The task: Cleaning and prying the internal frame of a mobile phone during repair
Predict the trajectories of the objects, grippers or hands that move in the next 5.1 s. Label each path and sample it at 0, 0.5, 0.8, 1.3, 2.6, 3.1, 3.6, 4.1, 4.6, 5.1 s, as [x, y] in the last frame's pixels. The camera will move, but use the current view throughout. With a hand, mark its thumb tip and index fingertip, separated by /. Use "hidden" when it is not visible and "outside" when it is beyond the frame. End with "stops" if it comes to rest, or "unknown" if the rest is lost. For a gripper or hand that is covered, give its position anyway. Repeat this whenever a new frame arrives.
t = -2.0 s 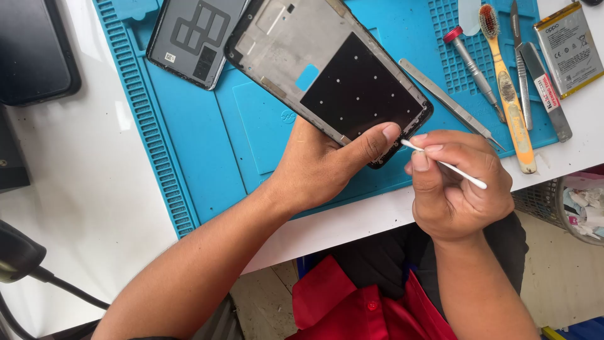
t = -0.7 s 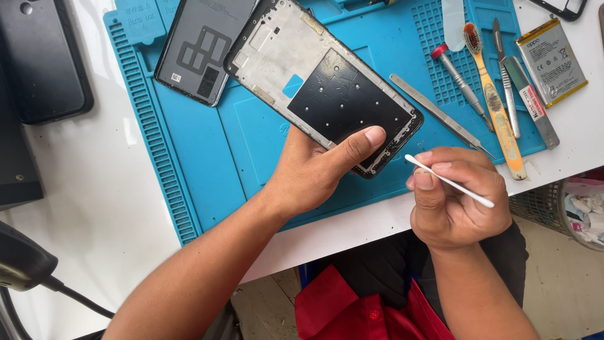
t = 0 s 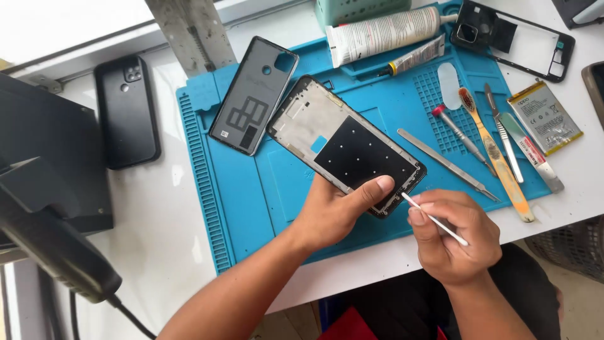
phone internal frame with black pad: [345, 145] [348, 149] [349, 150] [349, 151] [351, 154] stops
left hand: [388, 179]/[391, 156] [395, 184]/[395, 168] [397, 184]/[395, 172] [397, 187]/[396, 162] [399, 189]/[396, 175] [400, 191]/[398, 173] [401, 192]/[400, 172] [401, 192]/[398, 180] [400, 191]/[398, 173] [402, 192]/[399, 168]

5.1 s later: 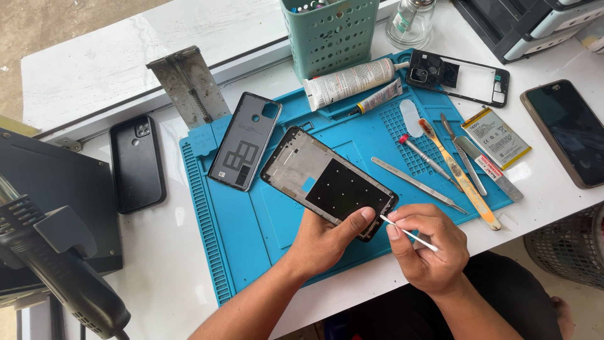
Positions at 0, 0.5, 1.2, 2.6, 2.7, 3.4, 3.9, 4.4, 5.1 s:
white cotton swab: [409, 233] [417, 224] [412, 228] [413, 228] [416, 228] stops
left hand: [369, 210]/[369, 191] [371, 207]/[368, 200] [373, 209]/[371, 201] [370, 207]/[370, 196] [372, 207]/[369, 210] [372, 208]/[374, 196] [376, 209]/[375, 203] [375, 212]/[376, 196] [377, 209]/[375, 220]
right hand: [395, 225]/[399, 224] [397, 217]/[411, 219] [389, 220]/[403, 225] [398, 227]/[401, 220] [403, 225]/[405, 221] stops

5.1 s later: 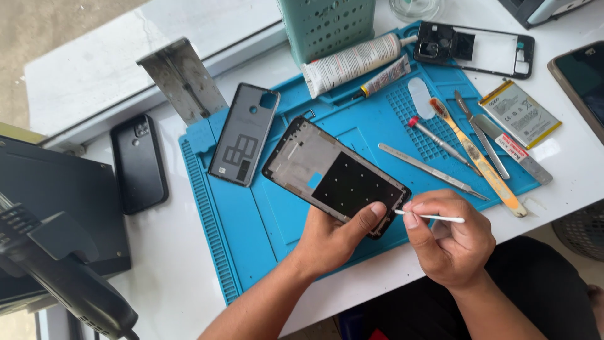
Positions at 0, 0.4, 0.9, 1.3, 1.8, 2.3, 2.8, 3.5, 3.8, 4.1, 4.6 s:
phone internal frame with black pad: [336, 177] [329, 172] [331, 173] [332, 174] [333, 176] [332, 171] stops
white cotton swab: [429, 216] [433, 214] [428, 218] [426, 217] [426, 217] [435, 215] [426, 218] [444, 220] [447, 222] [447, 226] [439, 233]
left hand: [382, 203]/[382, 214] [375, 199]/[374, 197] [376, 202]/[375, 206] [376, 202]/[375, 207] [380, 202]/[377, 191] [380, 202]/[380, 195] [380, 203]/[376, 190] [366, 198]/[369, 177] [357, 196]/[359, 170] [362, 199]/[365, 173] [369, 202]/[373, 178]
right hand: [413, 212]/[417, 209] [416, 209]/[431, 207] [410, 215]/[423, 210] [410, 216]/[421, 212] [404, 213]/[418, 215] [413, 209]/[428, 211] [404, 211]/[418, 214] [426, 213]/[440, 213] [428, 214]/[446, 215] [424, 218]/[447, 219] [419, 228]/[440, 225]

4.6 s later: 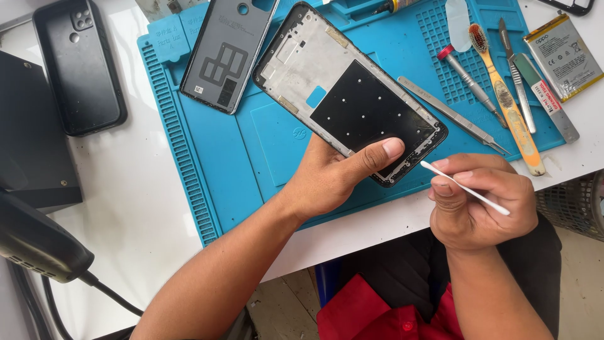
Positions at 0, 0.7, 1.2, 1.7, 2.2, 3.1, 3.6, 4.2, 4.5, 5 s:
phone internal frame with black pad: [349, 93] [349, 92] [349, 92] [351, 96] [348, 92] [352, 101] [398, 148] [439, 119] [413, 113] [294, 76]
white cotton swab: [465, 188] [454, 185] [466, 186] [472, 188] [463, 186] [497, 170] [464, 145] [506, 124] [505, 126] [437, 121]
left hand: [398, 142]/[402, 114] [399, 142]/[405, 117] [398, 143]/[405, 113] [383, 133]/[385, 113] [397, 137]/[404, 121] [396, 147]/[395, 135] [404, 209]/[406, 194] [458, 210]/[456, 182] [426, 186]/[426, 194] [376, 125]/[382, 143]
right hand: [444, 180]/[465, 178] [433, 174]/[455, 179] [449, 174]/[472, 182] [450, 179]/[474, 181] [445, 175]/[465, 179] [474, 162]/[486, 155] [440, 156]/[459, 189] [459, 136]/[442, 159] [460, 143]/[443, 128] [416, 138]/[422, 108]

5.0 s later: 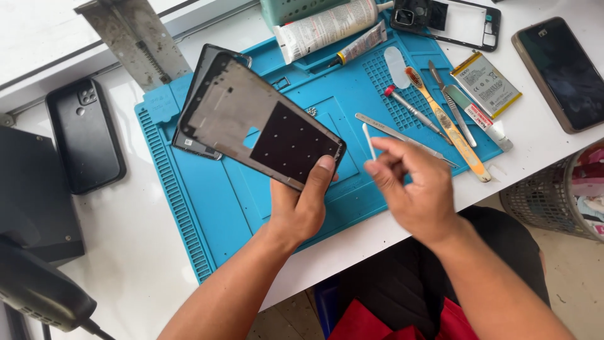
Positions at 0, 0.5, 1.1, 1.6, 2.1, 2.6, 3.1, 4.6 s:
phone internal frame with black pad: [262, 125] [276, 125] [297, 128] [310, 128] [325, 130] [312, 131] [372, 152] [344, 165]
white cotton swab: [371, 146] [371, 56] [369, 63] stops
long metal tweezers: [404, 138] [404, 138] [404, 138] [421, 144] [458, 187] [447, 236] [440, 241] [437, 240]
left hand: [332, 154]/[340, 168] [335, 166]/[338, 159] [347, 171]/[343, 181] [349, 173]/[342, 191] [356, 176]/[343, 195] [363, 179]/[370, 177] [376, 198]/[360, 198] [367, 194]/[371, 185]
right hand: [371, 161]/[372, 137] [399, 48]/[390, 20] [435, 138]/[435, 131] [429, 161]/[432, 154] [417, 196]/[443, 172] [426, 233]/[446, 226] [408, 230]/[422, 232] [404, 230]/[417, 230]

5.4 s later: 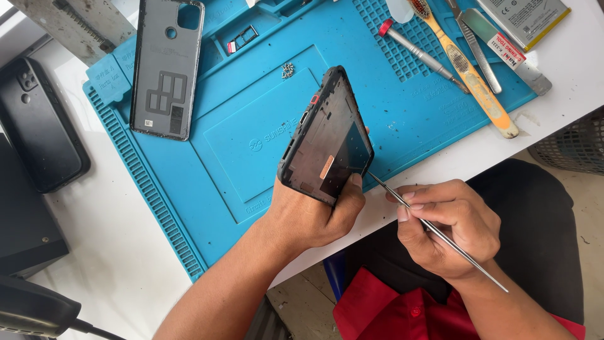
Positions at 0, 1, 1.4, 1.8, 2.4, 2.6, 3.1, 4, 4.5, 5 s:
phone internal frame with black pad: [327, 139] [317, 131] stops
long metal tweezers: [438, 232] [409, 234] [416, 241] [419, 240] [424, 241] [423, 240] [412, 236] [420, 234] [409, 236] [425, 260]
left hand: [352, 174]/[364, 149] [348, 172]/[356, 163] [349, 172]/[341, 179] [349, 171]/[347, 172] [350, 173]/[338, 179] [352, 172]/[347, 172] [349, 172]/[356, 166] [347, 172]/[353, 169] [347, 173]/[356, 166] [341, 183]/[337, 181]
right hand: [402, 210]/[418, 210] [390, 192]/[401, 216] [388, 207]/[403, 221] [390, 203]/[404, 220] [394, 208]/[411, 219] [393, 209]/[410, 220] [389, 202]/[405, 218] [390, 197]/[406, 212] [388, 191]/[399, 214] [393, 208]/[405, 230]

